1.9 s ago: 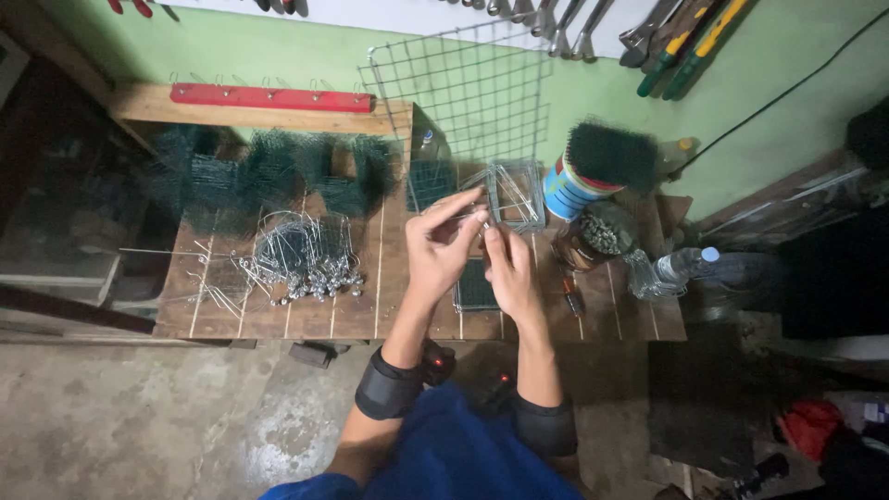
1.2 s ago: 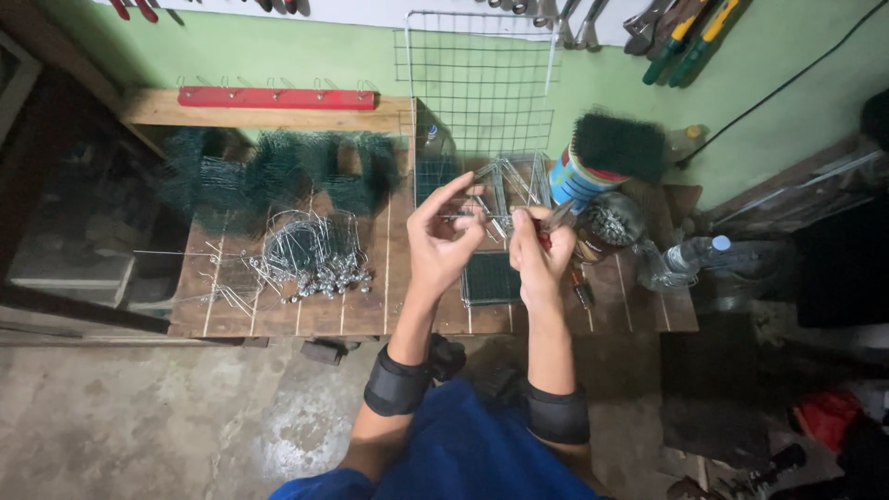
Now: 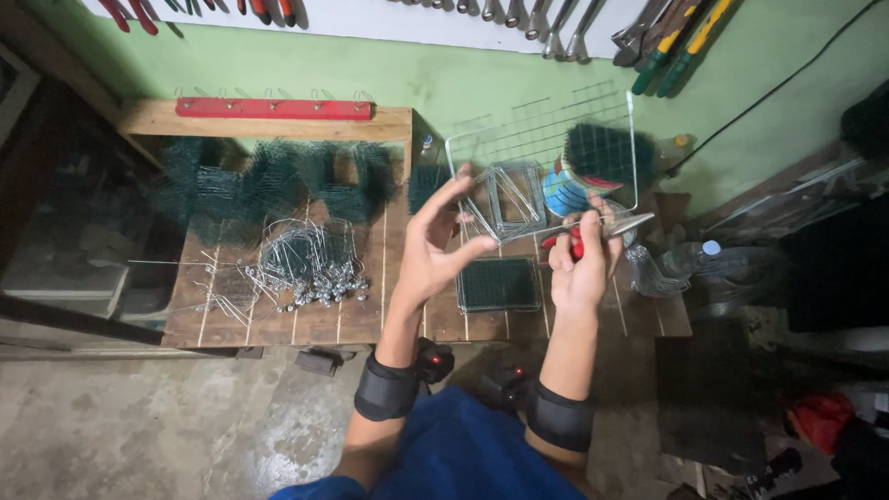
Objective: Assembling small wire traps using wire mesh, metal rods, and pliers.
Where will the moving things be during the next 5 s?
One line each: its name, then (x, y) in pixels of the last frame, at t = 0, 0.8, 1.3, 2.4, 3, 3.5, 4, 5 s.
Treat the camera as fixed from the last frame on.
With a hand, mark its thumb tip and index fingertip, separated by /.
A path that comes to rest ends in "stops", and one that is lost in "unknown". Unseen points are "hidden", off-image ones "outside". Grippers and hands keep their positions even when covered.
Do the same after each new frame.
green wire mesh panel with metal frame: (545, 164) (551, 168) (559, 171) (553, 174) (543, 172) (491, 160) (478, 161) (551, 167)
red-handled needle-nose pliers: (592, 235) (589, 237) (586, 242) (583, 245) (571, 244) (563, 246) (562, 239) (632, 239)
left hand: (489, 242)/(469, 178) (492, 249)/(493, 221) (488, 231)/(488, 221) (483, 231)/(481, 195) (483, 232)/(481, 194) (445, 212)/(423, 173) (497, 225)/(495, 195) (581, 242)/(567, 196)
right hand: (594, 214)/(594, 195) (593, 220)/(596, 195) (587, 225)/(585, 210) (586, 224)/(587, 211) (573, 223)/(572, 211) (552, 227)/(552, 215) (538, 231)/(570, 191) (591, 238)/(619, 225)

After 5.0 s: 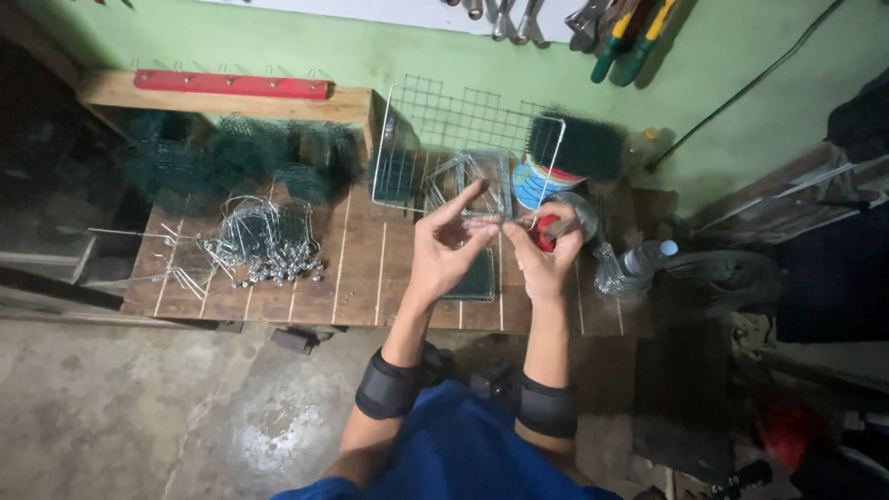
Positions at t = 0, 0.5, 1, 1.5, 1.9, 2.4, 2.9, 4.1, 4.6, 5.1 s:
green wire mesh panel with metal frame: (465, 153) (479, 167) (497, 168) (472, 168) (458, 165) (454, 171) (452, 173) (450, 174) (452, 174) (457, 173)
red-handled needle-nose pliers: (550, 229) (573, 238) (587, 244) (547, 248) (525, 245) (519, 257) (516, 258) (528, 258) stops
left hand: (493, 230)/(480, 183) (509, 232)/(492, 193) (527, 241)/(504, 193) (520, 228)/(498, 194) (511, 224)/(484, 192) (509, 230)/(479, 197) (506, 233)/(477, 198) (508, 235)/(479, 199) (509, 237)/(481, 201) (505, 235)/(487, 199)
right hand: (510, 227)/(537, 215) (543, 237)/(567, 214) (554, 243)/(580, 215) (560, 233)/(533, 235) (530, 237)/(505, 248) (528, 240)/(504, 255) (528, 242)/(511, 264) (545, 241)/(522, 262) (545, 239)/(521, 256) (545, 239)/(521, 251)

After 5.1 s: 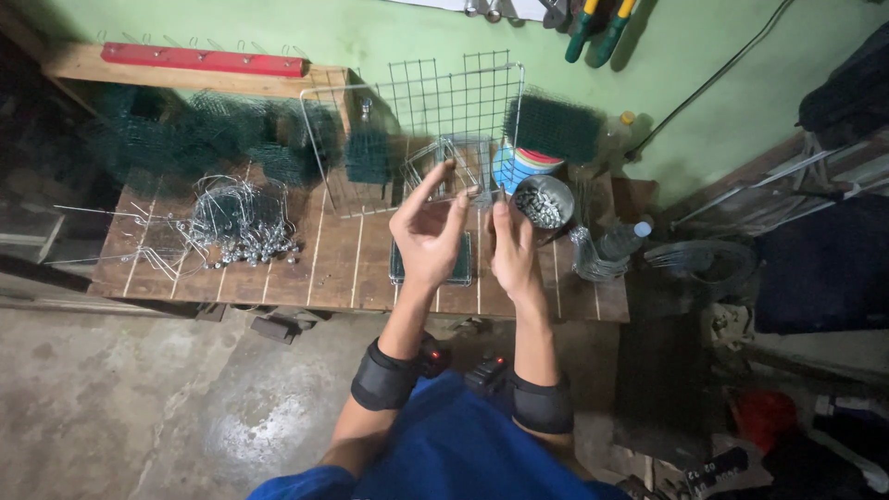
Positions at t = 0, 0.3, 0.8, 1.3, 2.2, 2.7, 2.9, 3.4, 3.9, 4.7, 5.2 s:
green wire mesh panel with metal frame: (417, 136) (416, 131) (439, 132) (449, 143) (482, 152) (498, 139) (497, 142) (499, 144) (493, 143) (488, 144) (498, 139)
red-handled needle-nose pliers: (490, 222) (478, 224) (479, 227) (479, 230) (549, 224) (559, 215) (557, 213) (559, 216) (558, 219) (547, 226) (534, 225)
left hand: (463, 199)/(444, 161) (463, 197)/(440, 156) (479, 200)/(462, 162) (475, 203)/(470, 169) (494, 214)/(492, 179) (493, 222)/(481, 168) (487, 217)/(479, 165) (493, 230)/(487, 168) (482, 218)/(471, 172) (480, 208)/(460, 173) (482, 204)/(472, 164)
right hand: (506, 206)/(484, 220) (485, 214)/(468, 228) (493, 212)/(468, 202) (492, 211)/(468, 222) (528, 208)/(541, 210) (538, 203)/(560, 196) (540, 203)/(561, 195) (540, 207)/(560, 200) (535, 208)/(560, 203) (523, 213)/(549, 208) (504, 215)/(535, 189)

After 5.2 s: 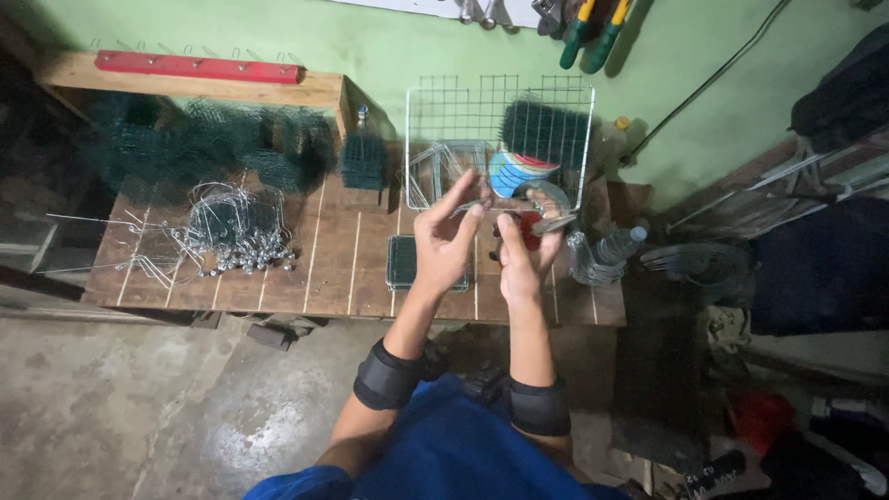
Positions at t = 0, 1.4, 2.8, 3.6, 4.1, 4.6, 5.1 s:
green wire mesh panel with metal frame: (497, 144) (473, 137) (473, 136) (481, 134) (483, 135) (493, 140) (493, 134)
red-handled needle-nose pliers: (533, 229) (483, 227) stops
left hand: (481, 209)/(471, 169) (469, 200)/(446, 164) (470, 203)/(461, 171) (472, 203)/(469, 167) (474, 202)/(472, 170) (468, 202)/(470, 162) (474, 201)/(471, 162)
right hand: (504, 219)/(534, 193) (492, 213)/(474, 232) (488, 211)/(472, 240) (489, 211)/(477, 231) (486, 212)/(472, 235) (489, 211)/(474, 213) (490, 211)/(472, 235)

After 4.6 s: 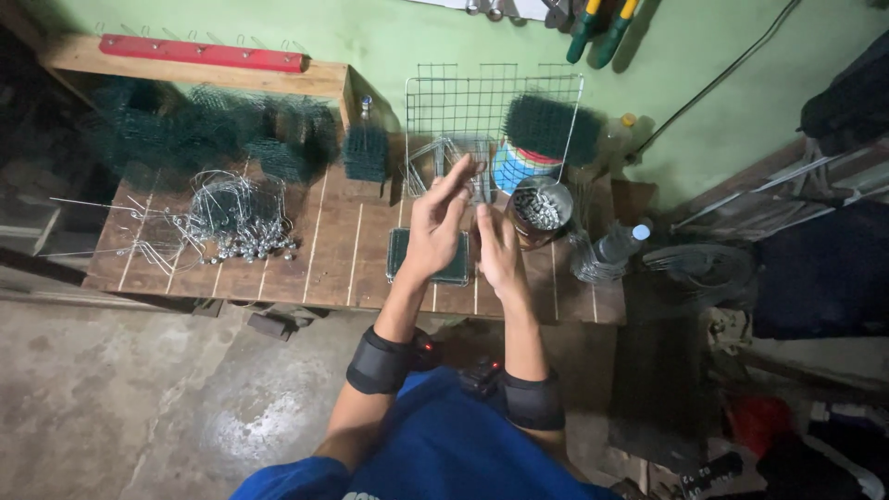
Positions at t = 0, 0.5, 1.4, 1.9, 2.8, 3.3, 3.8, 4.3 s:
green wire mesh panel with metal frame: (490, 132) (491, 126) (427, 121) (407, 108) (395, 184) (328, 44) (324, 59) (343, 74)
red-handled needle-nose pliers: (476, 219) (475, 222) (493, 209) (467, 182) (445, 162) (462, 109) (412, 159) (412, 175)
left hand: (464, 194)/(467, 155) (471, 194)/(468, 155) (425, 183)/(412, 151) (395, 160)/(391, 138) (333, 144)/(340, 115) (275, 99)/(263, 88) (269, 115)/(253, 103) (303, 134)/(218, 105)
right hand: (486, 205)/(471, 206) (487, 205)/(469, 228) (471, 198)/(459, 194) (463, 158)/(456, 169) (435, 141)/(425, 144) (439, 81)/(442, 72) (372, 162)/(393, 130) (373, 164)/(385, 151)

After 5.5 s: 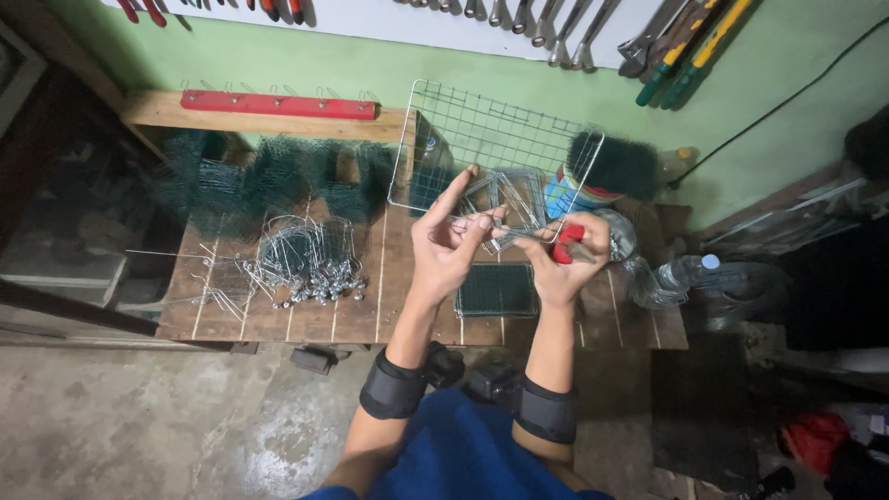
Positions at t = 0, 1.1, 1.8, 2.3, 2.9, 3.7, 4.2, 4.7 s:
green wire mesh panel with metal frame: (493, 162) (488, 152) (496, 155) (495, 159) (517, 168) (511, 178) (520, 186) (548, 173)
red-handled needle-nose pliers: (571, 246) (571, 230) (578, 232) (582, 237) (592, 244) (591, 246) (587, 250) (613, 246)
left hand: (484, 218)/(466, 170) (488, 214)/(456, 170) (515, 218)/(498, 193) (519, 219)/(499, 195) (533, 238)/(518, 209) (537, 245)/(512, 211) (545, 246)/(521, 219) (540, 241)/(538, 209)
right hand: (518, 236)/(568, 218) (540, 225)/(554, 206) (544, 228)/(555, 209) (556, 232)/(565, 202) (562, 239)/(571, 226) (558, 246)/(571, 239) (557, 247)/(578, 233) (585, 243)/(603, 233)

